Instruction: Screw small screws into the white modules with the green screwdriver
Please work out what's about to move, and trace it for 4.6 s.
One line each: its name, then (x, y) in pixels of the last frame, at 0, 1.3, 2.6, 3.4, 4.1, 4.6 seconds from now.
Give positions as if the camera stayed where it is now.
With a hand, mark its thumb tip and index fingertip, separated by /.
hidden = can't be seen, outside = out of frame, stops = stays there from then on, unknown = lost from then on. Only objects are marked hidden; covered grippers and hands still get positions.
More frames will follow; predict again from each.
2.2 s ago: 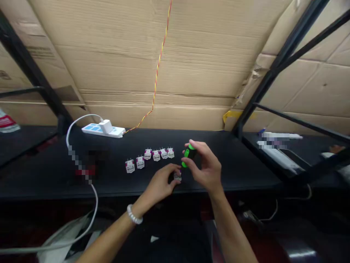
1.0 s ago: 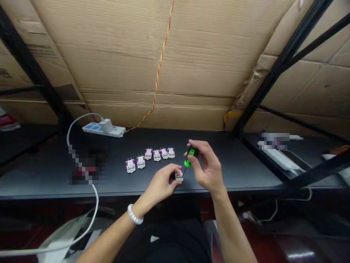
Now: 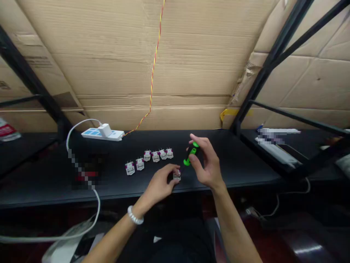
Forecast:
right hand: (190, 155)/(190, 136) (182, 157)/(184, 141) (187, 156)/(182, 142) (187, 156)/(182, 142) (188, 157)/(185, 141) (184, 155)/(183, 145)

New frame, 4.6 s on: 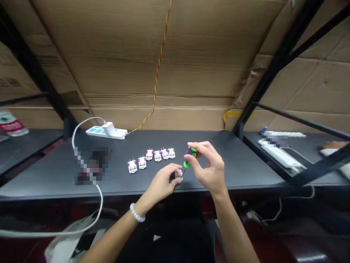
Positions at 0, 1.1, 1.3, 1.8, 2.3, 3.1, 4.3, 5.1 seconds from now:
green and black screwdriver: (190, 158) (200, 150) (211, 143) (211, 123) (201, 143) (197, 150) (185, 151) (186, 152)
small white module: (179, 175) (171, 173) stops
left hand: (180, 180)/(180, 179) (172, 178)/(173, 176) (171, 177)/(172, 175) (171, 176)/(172, 174) (171, 175)/(173, 174) (173, 177)/(174, 165) (174, 178)/(175, 168) (174, 178)/(175, 168)
right hand: (187, 155)/(186, 145) (198, 146)/(206, 133) (215, 137)/(220, 133) (205, 125)/(219, 118) (196, 145)/(207, 139) (200, 147)/(204, 137) (182, 155)/(189, 141) (190, 151)/(189, 136)

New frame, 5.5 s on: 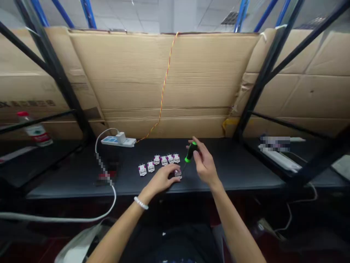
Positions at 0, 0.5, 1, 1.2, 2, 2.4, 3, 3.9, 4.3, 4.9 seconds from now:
right hand: (194, 151)/(191, 138) (188, 154)/(189, 142) (192, 151)/(191, 138) (191, 152)/(191, 138) (191, 152)/(191, 139) (189, 152)/(191, 138) (194, 152)/(193, 135) (188, 153)/(190, 138) (187, 154)/(189, 139) (195, 151)/(195, 133)

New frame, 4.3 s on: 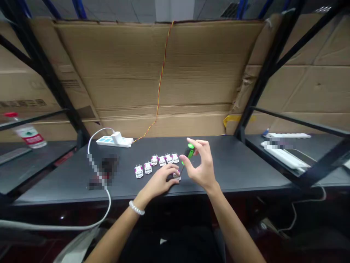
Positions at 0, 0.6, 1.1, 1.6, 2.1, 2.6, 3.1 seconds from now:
right hand: (185, 155)/(187, 139) (194, 152)/(194, 132) (186, 154)/(189, 137) (193, 154)/(190, 136) (191, 153)/(193, 138) (192, 152)/(189, 137) (185, 154)/(190, 137)

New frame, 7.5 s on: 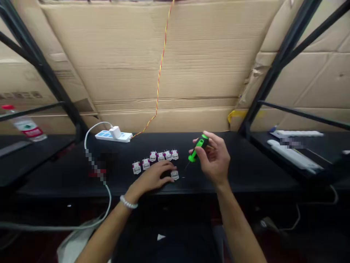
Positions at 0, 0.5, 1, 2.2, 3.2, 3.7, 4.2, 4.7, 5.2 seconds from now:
green and black screwdriver: (197, 149) (186, 151) (184, 153) (179, 156) (181, 154) stops
right hand: (196, 149)/(204, 134) (184, 152)/(190, 138) (181, 155)/(185, 141) (178, 156)/(179, 142) (185, 154)/(182, 136) (181, 155)/(180, 138) (183, 153)/(183, 137) stops

